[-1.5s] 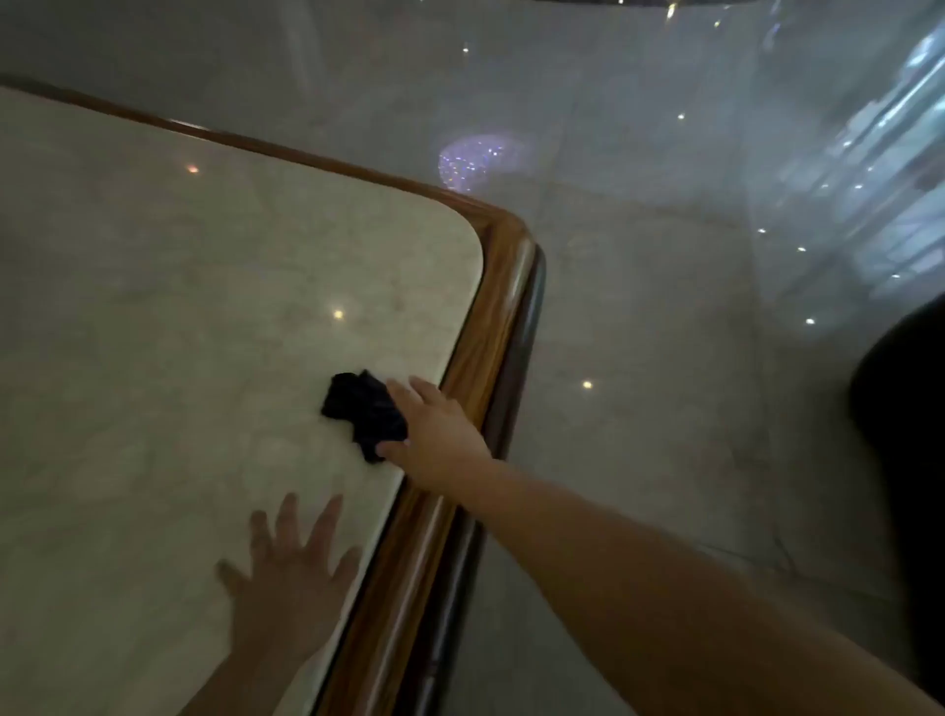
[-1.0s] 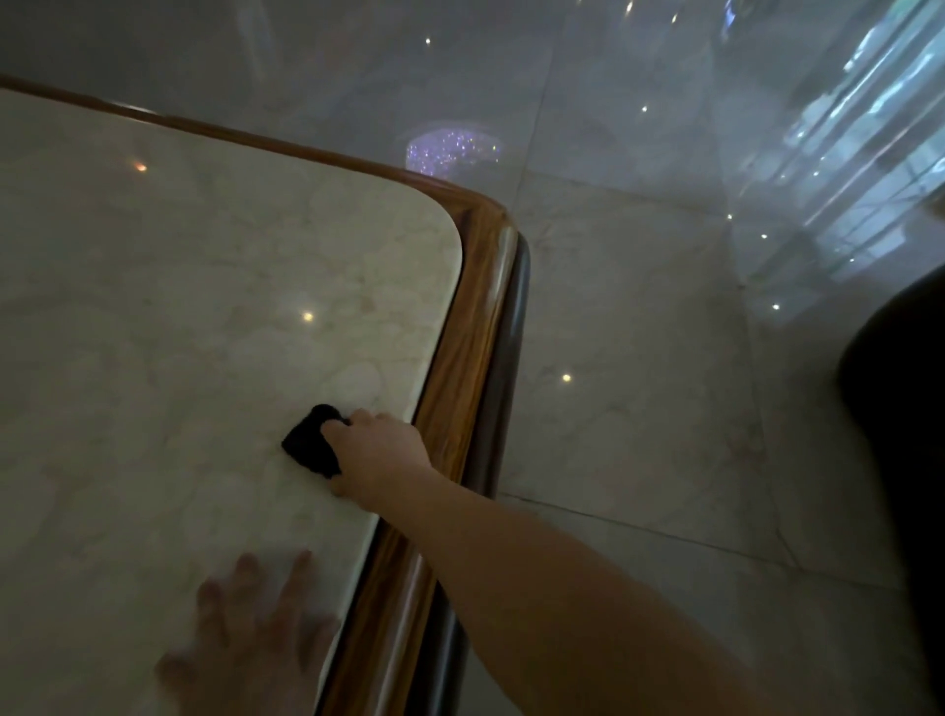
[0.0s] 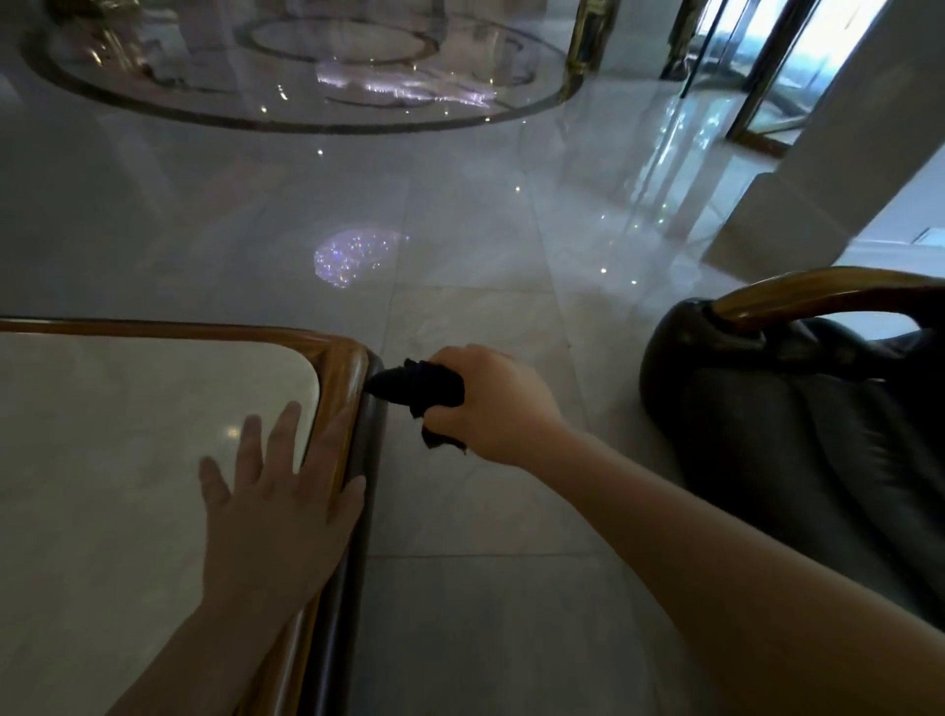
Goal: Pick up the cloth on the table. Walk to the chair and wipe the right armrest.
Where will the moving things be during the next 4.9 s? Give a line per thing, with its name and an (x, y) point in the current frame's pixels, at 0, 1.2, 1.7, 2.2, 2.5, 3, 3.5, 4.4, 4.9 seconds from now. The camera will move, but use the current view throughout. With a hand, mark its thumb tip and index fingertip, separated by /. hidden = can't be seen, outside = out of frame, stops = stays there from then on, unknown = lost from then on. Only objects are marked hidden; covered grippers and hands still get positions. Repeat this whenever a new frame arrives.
small dark cloth: (422, 393) outside outside outside outside outside outside outside outside
left hand: (356, 485)/(335, 427) (840, 409)/(807, 280) outside outside outside outside outside outside outside
right hand: (426, 413)/(425, 381) outside outside outside outside outside outside outside outside

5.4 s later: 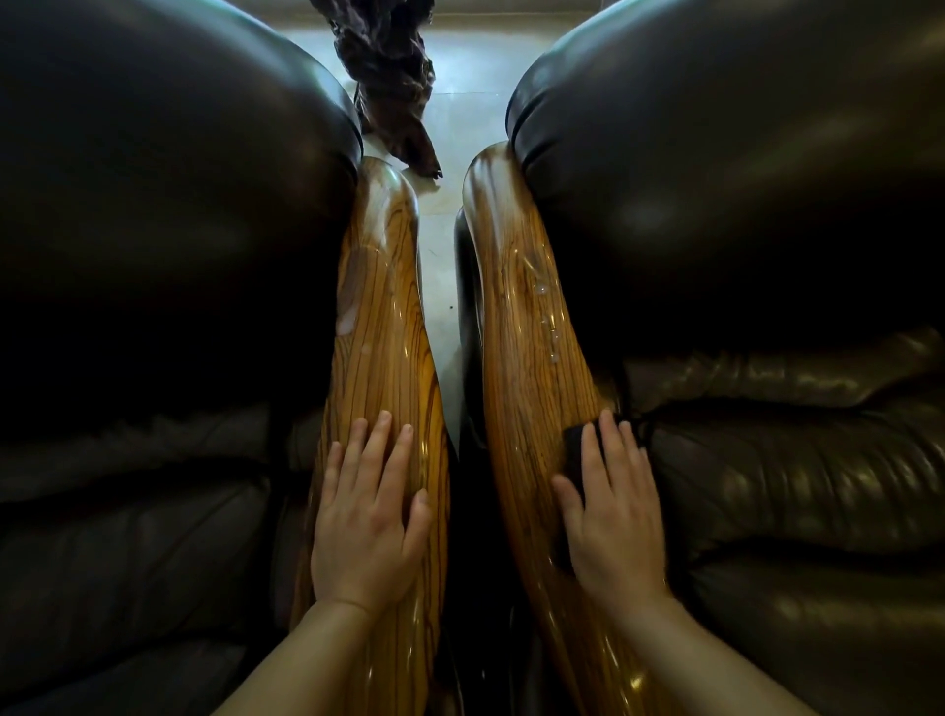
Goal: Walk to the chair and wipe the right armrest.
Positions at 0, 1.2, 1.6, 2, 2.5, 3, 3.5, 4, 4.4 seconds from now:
small dark cloth: (582, 469) (550, 404) (558, 394) (557, 377) (542, 366) (533, 351) (540, 378) (533, 361) (515, 344)
left hand: (419, 490)/(404, 428) (417, 489)/(406, 427) (420, 428)/(402, 378) (407, 427)/(401, 378) stops
right hand: (561, 475)/(588, 428) (537, 393)/(557, 356) (530, 383)/(555, 343) (540, 350)/(572, 319) (500, 364)/(531, 323) (483, 377)/(500, 328) (503, 394)/(516, 338) (512, 363)/(527, 320) (481, 362)/(498, 316)

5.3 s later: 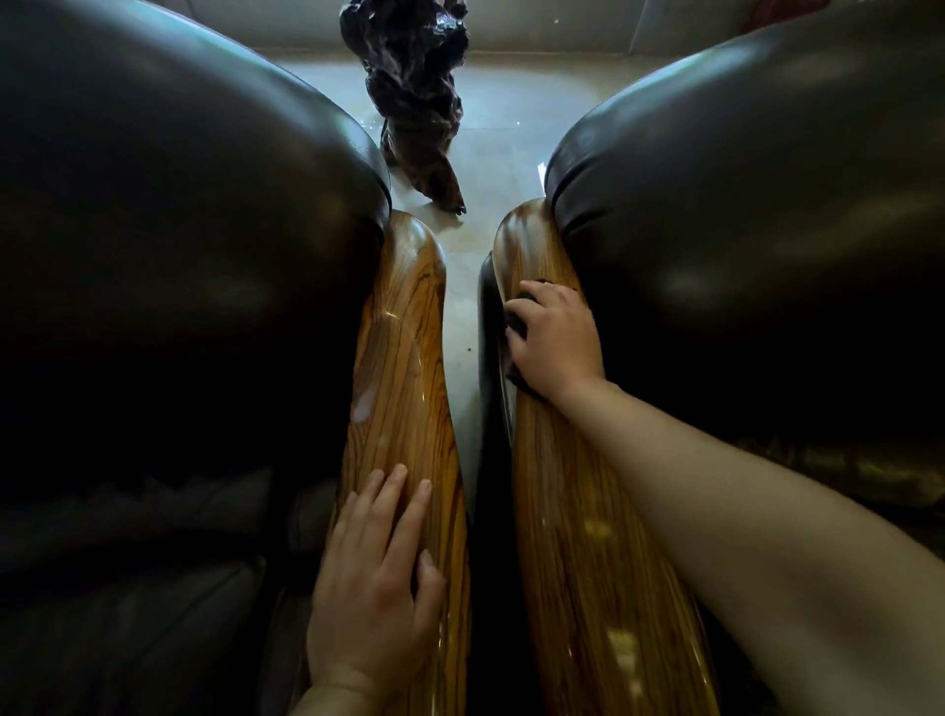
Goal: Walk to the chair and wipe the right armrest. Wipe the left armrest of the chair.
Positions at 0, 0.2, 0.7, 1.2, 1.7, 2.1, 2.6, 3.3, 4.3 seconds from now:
small dark cloth: (520, 328) (541, 321) (551, 306) (569, 403) (591, 580) (568, 522) (581, 429) (398, 480) (406, 389)
left hand: (427, 556)/(425, 483) (427, 554)/(423, 484) (425, 553)/(423, 482) (426, 553)/(422, 484) (424, 554)/(420, 486) (427, 555)/(415, 480) (405, 607)/(386, 526) (390, 605)/(389, 538) (391, 607)/(392, 538)
right hand: (507, 329)/(508, 305) (548, 281)/(539, 264) (523, 338)/(536, 289) (548, 445)/(541, 395) (570, 653)/(545, 588) (527, 575)/(521, 519) (556, 465)/(566, 424) (387, 531)/(377, 503) (385, 420)/(397, 392)

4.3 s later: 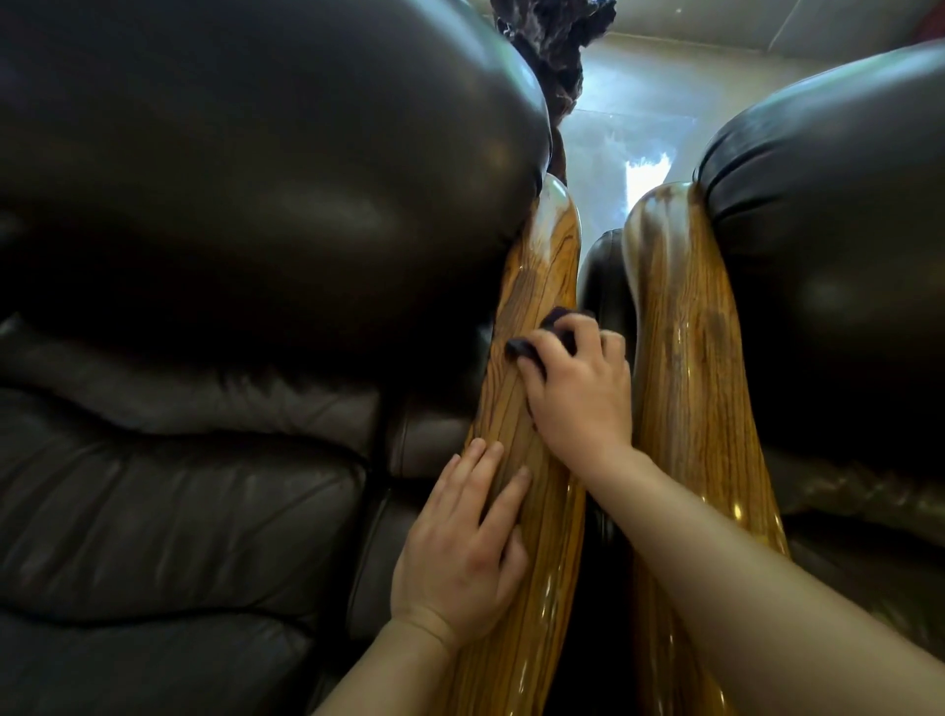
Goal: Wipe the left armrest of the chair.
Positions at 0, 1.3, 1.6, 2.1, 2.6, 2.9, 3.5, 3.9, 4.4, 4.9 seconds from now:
small dark cloth: (549, 337) (531, 325) (544, 294) (547, 318) (524, 363) (515, 382) (476, 521) (478, 509) (492, 530) (501, 544)
left hand: (514, 529)/(521, 469) (515, 533)/(522, 472) (513, 528)/(523, 469) (514, 527)/(521, 467) (505, 529)/(498, 484) (500, 562)/(494, 501) outside outside outside outside
right hand: (527, 361)/(537, 339) (496, 352)/(531, 311) (524, 295)/(574, 266) (534, 316)/(579, 285) (501, 392)/(499, 346) (499, 410)/(496, 359) (449, 570)/(450, 505) (448, 547)/(451, 486) (469, 573)/(473, 500) (486, 586)/(477, 521)

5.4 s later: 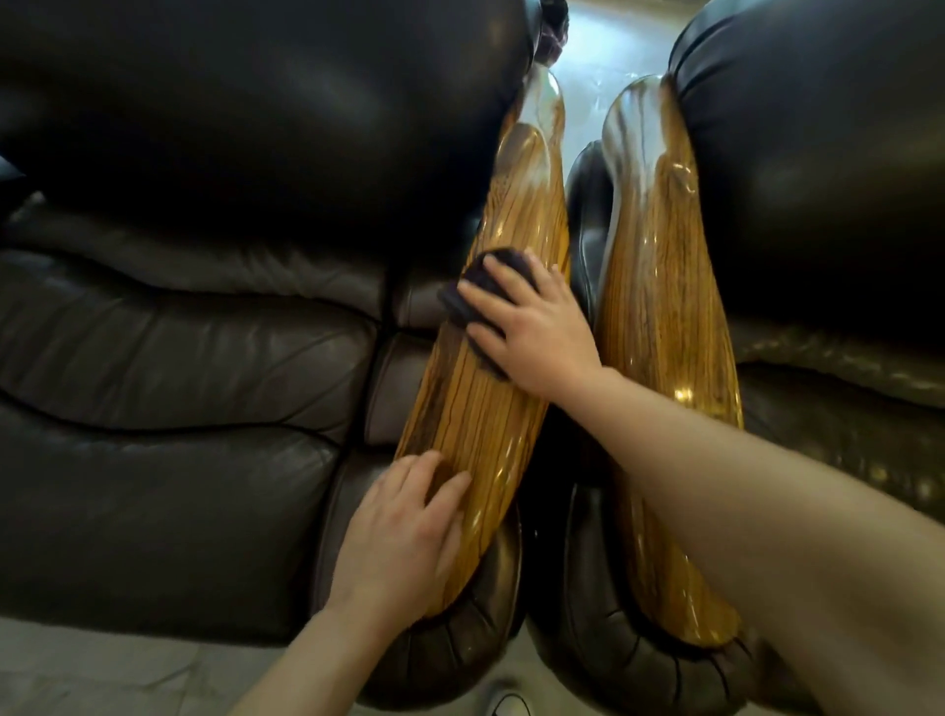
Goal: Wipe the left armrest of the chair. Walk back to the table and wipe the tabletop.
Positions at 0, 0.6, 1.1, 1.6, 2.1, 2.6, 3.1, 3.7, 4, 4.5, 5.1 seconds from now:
small dark cloth: (490, 295) (539, 236) (502, 215) (492, 235) (439, 396) (357, 575) outside outside hidden hidden hidden
left hand: (458, 518)/(463, 475) (488, 427)/(481, 388) (496, 409)/(491, 375) (499, 414)/(491, 362) (435, 573)/(409, 509) outside/(270, 668) outside outside unknown
right hand: (474, 322)/(465, 280) (508, 238)/(538, 200) (480, 239)/(481, 200) (470, 256)/(465, 227) (424, 437)/(416, 387) (355, 615)/(332, 584) outside outside unknown

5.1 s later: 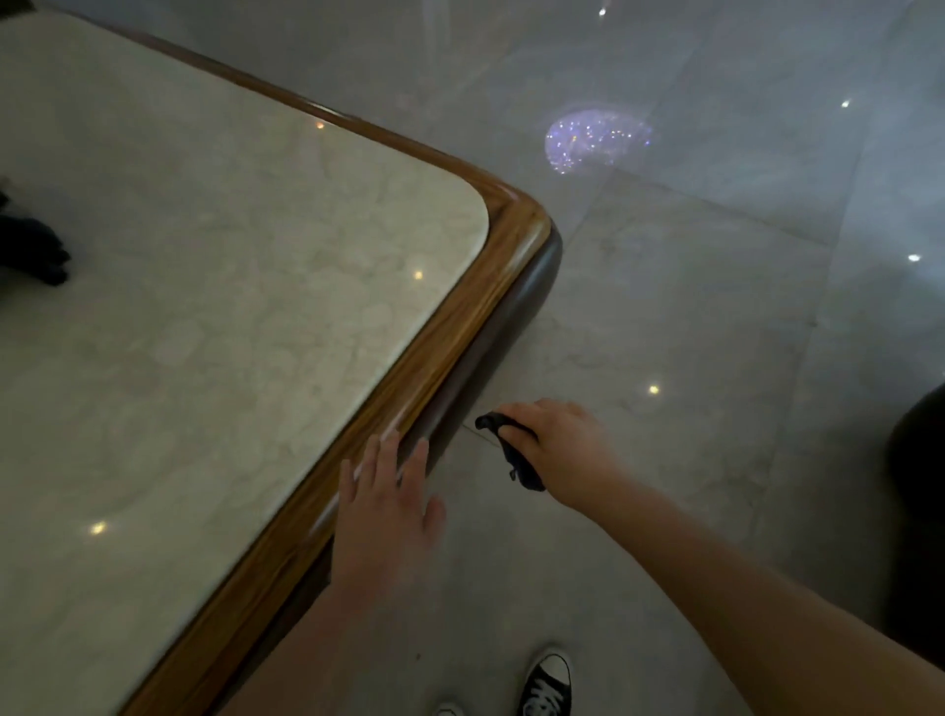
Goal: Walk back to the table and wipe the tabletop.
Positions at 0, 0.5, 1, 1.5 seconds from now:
small dark cloth: (512, 446) (344, 401) (310, 363) (313, 378)
left hand: (440, 489)/(419, 436) (293, 450)/(281, 419) (302, 424)/(273, 391) (306, 427)/(273, 392)
right hand: (508, 420)/(503, 433) (335, 385)/(331, 377) (301, 367)/(302, 356) (300, 396)/(304, 360)

